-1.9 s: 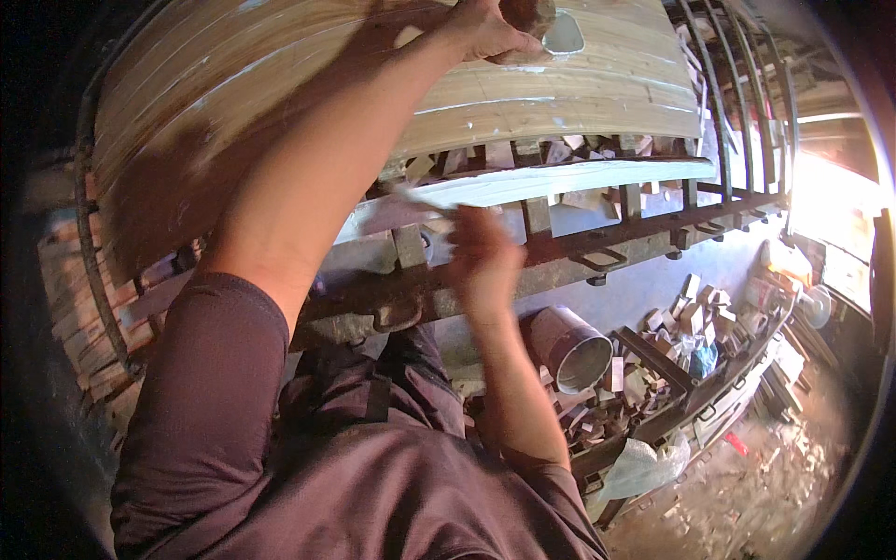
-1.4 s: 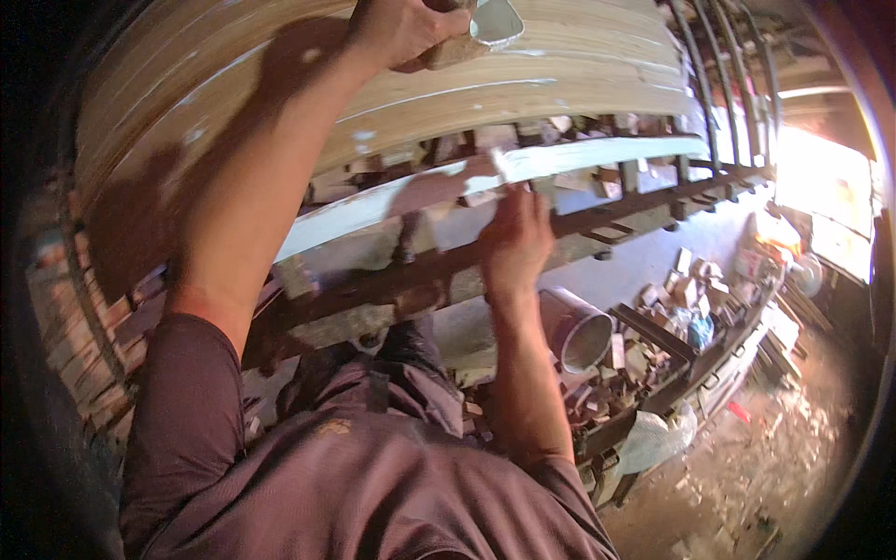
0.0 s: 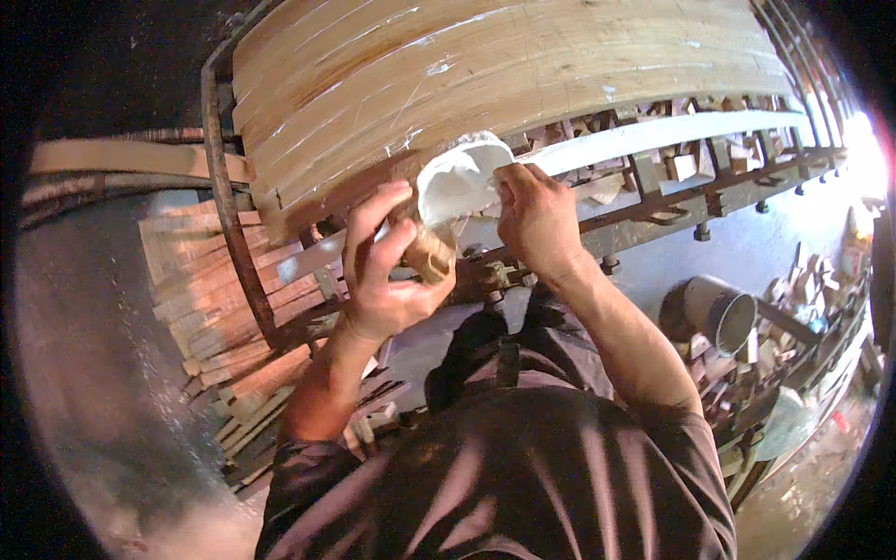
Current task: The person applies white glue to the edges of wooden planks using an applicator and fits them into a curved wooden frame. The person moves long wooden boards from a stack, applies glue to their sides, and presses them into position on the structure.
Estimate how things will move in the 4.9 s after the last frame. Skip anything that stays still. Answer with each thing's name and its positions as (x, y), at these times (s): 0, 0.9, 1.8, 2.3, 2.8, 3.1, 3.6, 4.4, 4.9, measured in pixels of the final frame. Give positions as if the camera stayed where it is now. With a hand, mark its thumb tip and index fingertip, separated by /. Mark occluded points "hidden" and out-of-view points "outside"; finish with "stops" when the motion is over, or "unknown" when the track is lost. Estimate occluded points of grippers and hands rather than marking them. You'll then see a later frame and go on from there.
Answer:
cut-open plastic glue jug: (451, 196) (442, 176) (357, 112) (358, 98) stops
small glue brush: (483, 186) (491, 198) (637, 165) (681, 131) (646, 147) (427, 224) (501, 182) (419, 203) (316, 258)
long wooden plank with glued edge: (574, 154) (574, 154) (574, 154) (574, 154) (526, 181) (500, 185) (450, 197) stops
left hand: (441, 249)/(413, 219) (428, 230)/(389, 179) (334, 131)/(304, 113) (318, 141)/(285, 124) (300, 251)/(271, 236) (272, 272)/(245, 258) (270, 326)/(257, 320) (278, 313)/(262, 313) (276, 314)/(257, 314)
right hand: (513, 191)/(505, 180) (550, 186)/(543, 189) (624, 188)/(624, 174) (705, 140)/(706, 136) (652, 162)/(654, 153) (397, 273)/(394, 243) (497, 196)/(503, 191) (408, 216)/(419, 212) (291, 275)/(293, 268)

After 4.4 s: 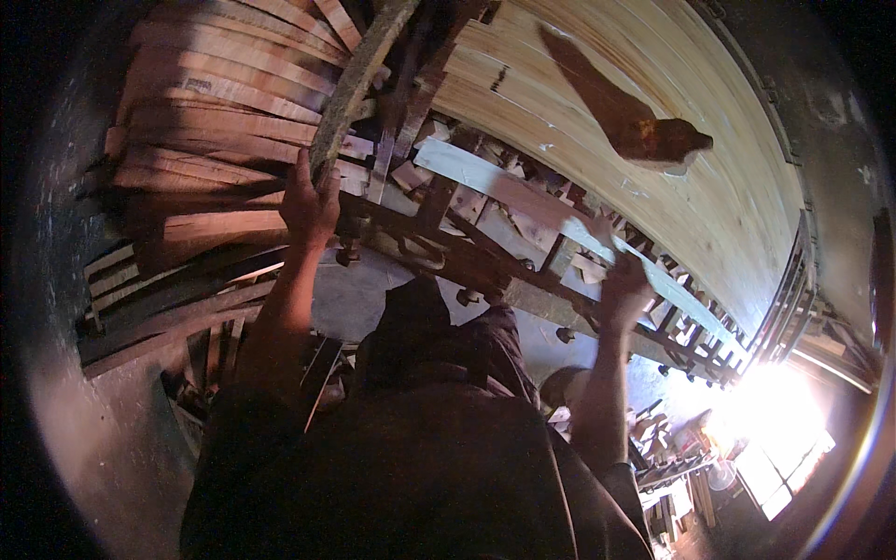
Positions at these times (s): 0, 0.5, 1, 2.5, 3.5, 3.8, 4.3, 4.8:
small glue brush: (605, 238) (435, 154) (461, 180) (619, 134) (592, 111) (592, 111) hidden hidden
long wooden plank with glued edge: (560, 217) (560, 217) (560, 217) (621, 270) (649, 273) (647, 283) (659, 295) (662, 291)
left hand: (335, 172)/(304, 149) (334, 172)/(302, 147) (330, 169)/(303, 150) (479, 187)/(486, 179) (484, 163)/(491, 156) (484, 164)/(489, 157) (477, 168)/(479, 162) (472, 164)/(474, 159)
right hand: (617, 255)/(618, 257) (457, 172)/(457, 162) (481, 195)/(484, 188) (671, 167)/(679, 157) (684, 306)/(678, 298) (683, 319)/(683, 308) (716, 342)/(727, 334) (728, 345)/(732, 339)

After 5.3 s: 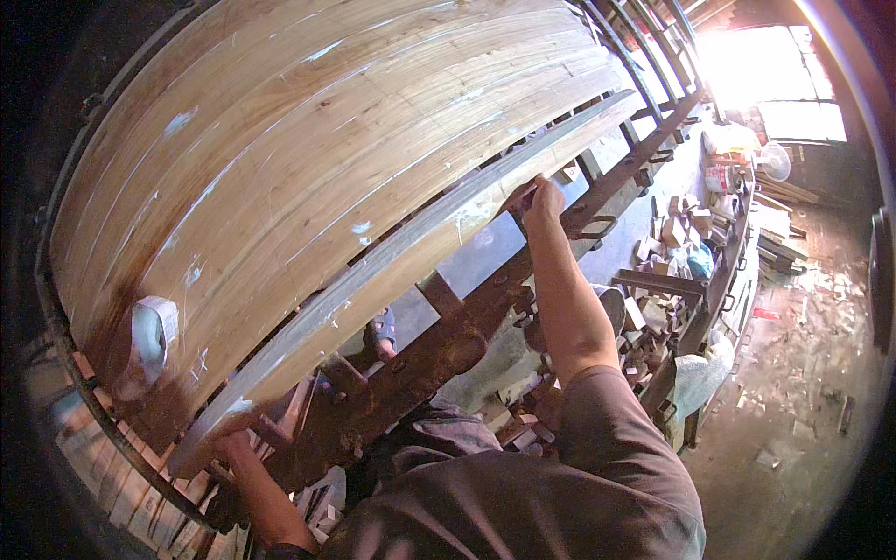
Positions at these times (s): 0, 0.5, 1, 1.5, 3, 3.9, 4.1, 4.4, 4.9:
long wooden plank with glued edge: (399, 263) (401, 251) (403, 249) (409, 243) (326, 307) (479, 166) (486, 165) (477, 174) (481, 188)
left hand: (199, 427)/(203, 410) (191, 417)/(196, 400) (196, 422)/(202, 407) (190, 415)/(197, 402) (204, 397)/(208, 381) (451, 198)/(411, 166) (555, 161)/(533, 114) (543, 159)/(525, 113) (543, 165)/(530, 106)
right hand: (537, 175)/(529, 179) (509, 180)/(509, 185) (506, 182)/(512, 180) (497, 186)/(504, 185) (498, 208)/(498, 196) (663, 209)/(654, 203) (687, 191)/(683, 194) (686, 128)/(689, 136) (618, 85)/(623, 91)

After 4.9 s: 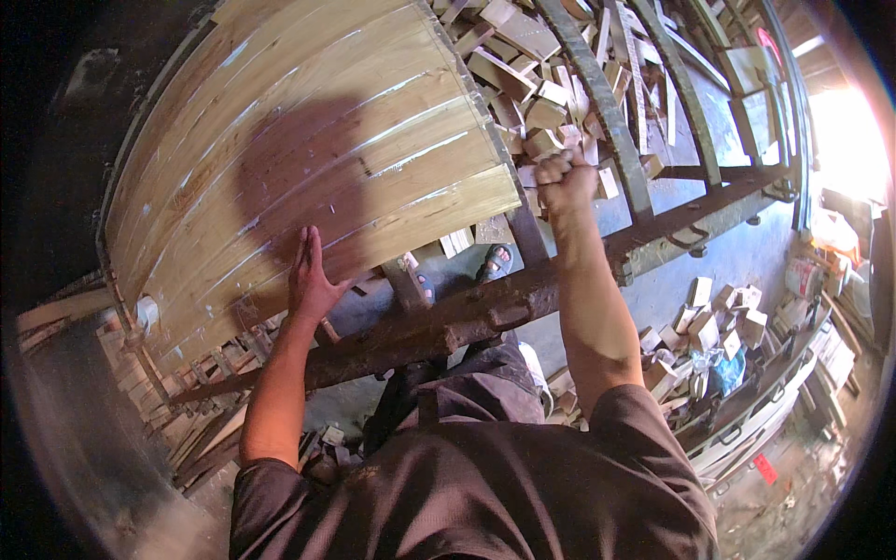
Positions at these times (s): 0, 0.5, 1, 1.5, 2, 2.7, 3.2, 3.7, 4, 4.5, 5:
cut-open plastic glue jug: (146, 315) (146, 315) (146, 315) (146, 315) (146, 315) (146, 315) (146, 315) (152, 309) (157, 309) (158, 328) (234, 345)
long wooden plank with glued edge: (301, 284) (313, 278) (313, 280) (315, 281) (311, 279) (308, 281) (272, 287) stops
left hand: (345, 279)/(312, 225) (345, 278)/(311, 225) (344, 282)/(313, 226) (342, 282)/(313, 226) (344, 279)/(314, 226) (350, 279)/(317, 228) (291, 280)/(261, 249) (135, 330)/(117, 335) (137, 333)/(131, 329) (137, 372)/(134, 365) (178, 404)/(163, 378)
right hand: (565, 145)/(561, 159) (553, 151)/(553, 166) (556, 154)/(554, 165) (568, 156)/(565, 171) (560, 158)/(560, 174) (472, 219)/(466, 232) (453, 269)/(448, 240) (396, 373)/(414, 364) (406, 400)/(422, 394) (457, 413)/(460, 407) (472, 492)/(480, 481)

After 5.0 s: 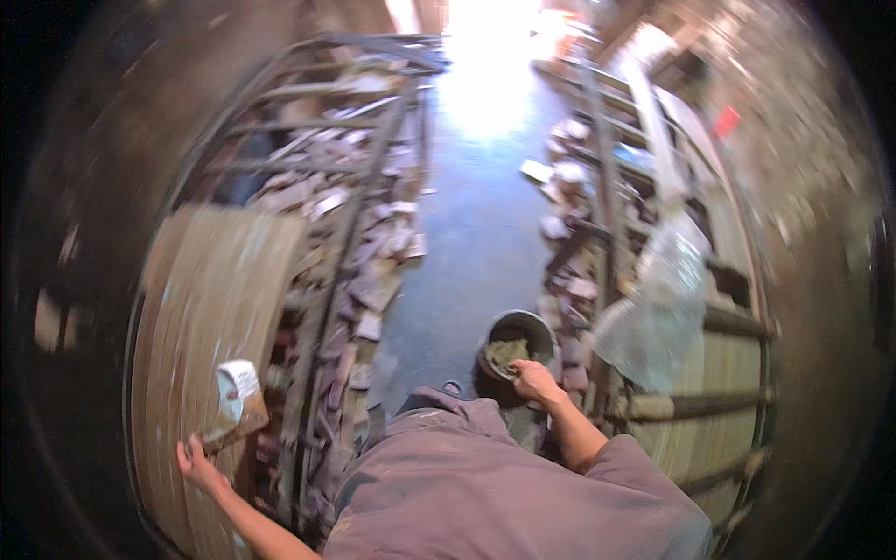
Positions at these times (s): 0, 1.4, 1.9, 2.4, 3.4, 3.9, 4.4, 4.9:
cut-open plastic glue jug: (235, 403) (704, 178) (732, 321) (708, 335) (701, 311) hidden hidden hidden
left hand: (193, 434)/(183, 436) (676, 161)/(677, 156) (731, 284)/(738, 283) (721, 330)/(732, 334) (618, 229)/(625, 233) (562, 275)/(569, 283) (466, 351)/(465, 352) (265, 12)/(310, 38)
right hand: (520, 376)/(512, 364) (601, 333)/(617, 343) (561, 300)/(568, 312) (468, 227)/(460, 244) (415, 180)/(405, 190) (354, 187)/(337, 186) (356, 189)/(336, 186) (360, 197)/(342, 196)

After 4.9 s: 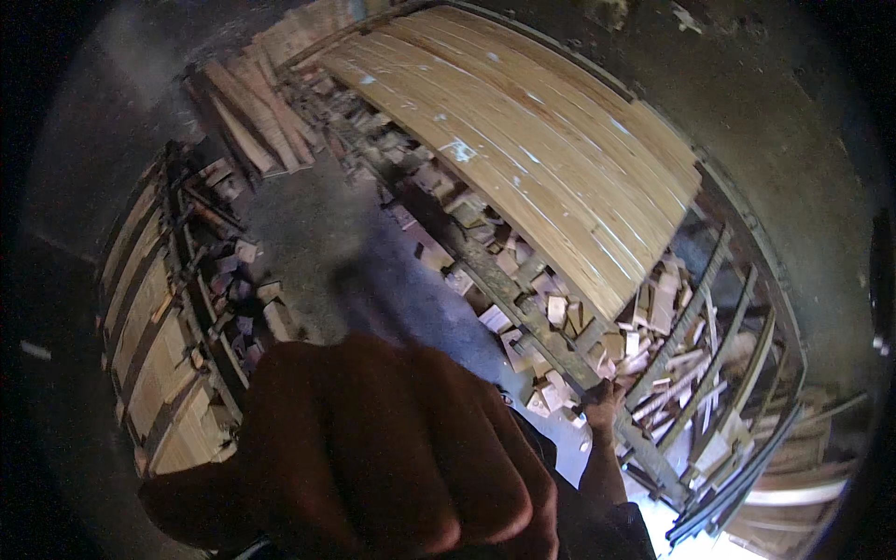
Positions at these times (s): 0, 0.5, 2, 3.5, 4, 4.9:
curved bare wooden beam: hidden hidden hidden (282, 88) (277, 102) (383, 80)
right hand: (590, 397)/(604, 380) (587, 403)/(603, 376) (574, 425)/(579, 414) (321, 179)/(333, 178) (296, 220)/(310, 222) (332, 227)/(356, 222)

